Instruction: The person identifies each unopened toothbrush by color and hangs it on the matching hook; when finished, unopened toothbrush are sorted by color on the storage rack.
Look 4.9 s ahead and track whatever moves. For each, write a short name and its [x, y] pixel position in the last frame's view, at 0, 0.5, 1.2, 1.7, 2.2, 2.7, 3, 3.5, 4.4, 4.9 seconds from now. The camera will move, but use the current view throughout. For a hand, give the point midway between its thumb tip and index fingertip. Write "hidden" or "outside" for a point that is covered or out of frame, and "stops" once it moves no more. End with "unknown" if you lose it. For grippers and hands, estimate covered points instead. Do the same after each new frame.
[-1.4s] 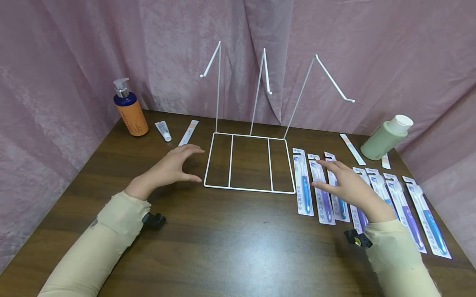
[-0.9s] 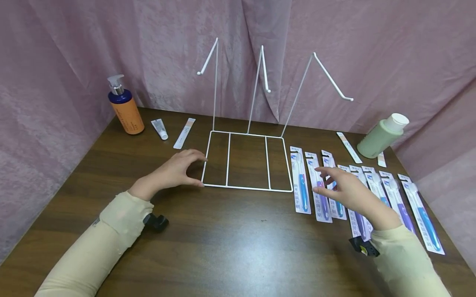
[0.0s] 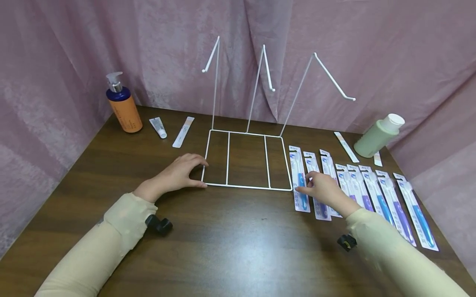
packaged blue toothbrush: [299, 179] [298, 178] [298, 179] [298, 179] [298, 178] [299, 178] [299, 178] [301, 177] [325, 166] [357, 154]
right hand: [299, 184] [296, 188] [297, 189] [297, 191] [298, 192] [298, 192] [299, 192] [302, 186] [327, 179] [353, 175]

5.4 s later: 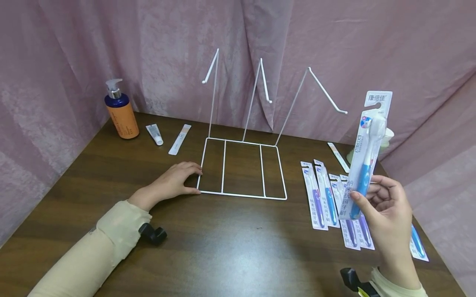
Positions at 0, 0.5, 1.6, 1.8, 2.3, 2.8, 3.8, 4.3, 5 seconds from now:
packaged blue toothbrush: [366, 155] [354, 156] [328, 136] [324, 133] [316, 124] [310, 114] [305, 108] [306, 107] [301, 101]
right hand: [357, 185] [346, 185] [321, 159] [316, 155] [309, 145] [302, 134] [296, 128] [295, 129] [293, 130]

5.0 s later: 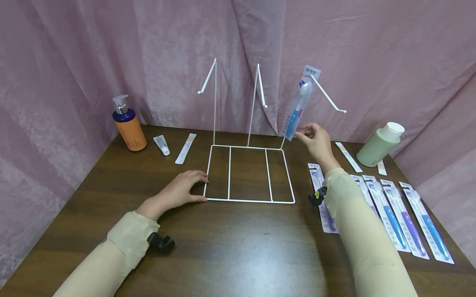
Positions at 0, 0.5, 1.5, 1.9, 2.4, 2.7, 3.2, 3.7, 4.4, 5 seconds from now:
packaged blue toothbrush: [426, 222] [426, 222] [426, 222] [426, 222] [426, 222] [426, 222] [426, 222] [426, 222] [416, 210] [417, 212]
right hand: [296, 131] [305, 130] [353, 148] [375, 168] [396, 183] [407, 191] [415, 205] [422, 216] [427, 222] [425, 221]

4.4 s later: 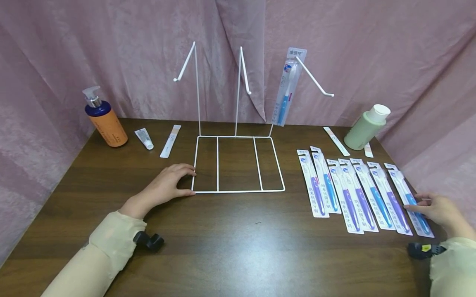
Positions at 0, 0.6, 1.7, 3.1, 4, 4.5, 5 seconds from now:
packaged blue toothbrush: [409, 200] [410, 201] [428, 183] [396, 141] [345, 141] [329, 140] [316, 130]
right hand: [410, 202] [408, 201] [421, 186] [386, 153] [344, 154] [331, 151] [314, 145]

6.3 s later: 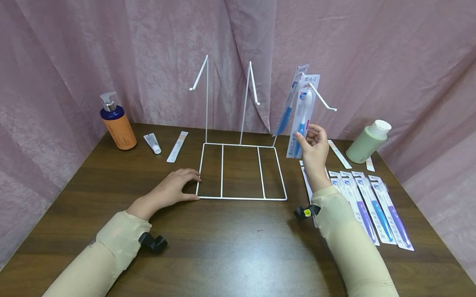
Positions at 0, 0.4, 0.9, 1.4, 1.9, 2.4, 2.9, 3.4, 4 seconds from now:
packaged blue toothbrush: [303, 116] [300, 111] [301, 109] [297, 107] stops
right hand: [299, 130] [295, 124] [293, 123] [295, 123] [306, 125] [324, 134] [350, 147] [374, 164] [389, 186]

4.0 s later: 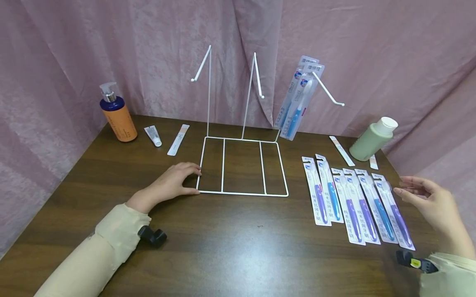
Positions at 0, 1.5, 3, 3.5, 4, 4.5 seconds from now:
packaged purple toothbrush: [393, 211] [392, 210] hidden [397, 209] [406, 204] [407, 187]
right hand: [393, 185] [390, 208] unknown

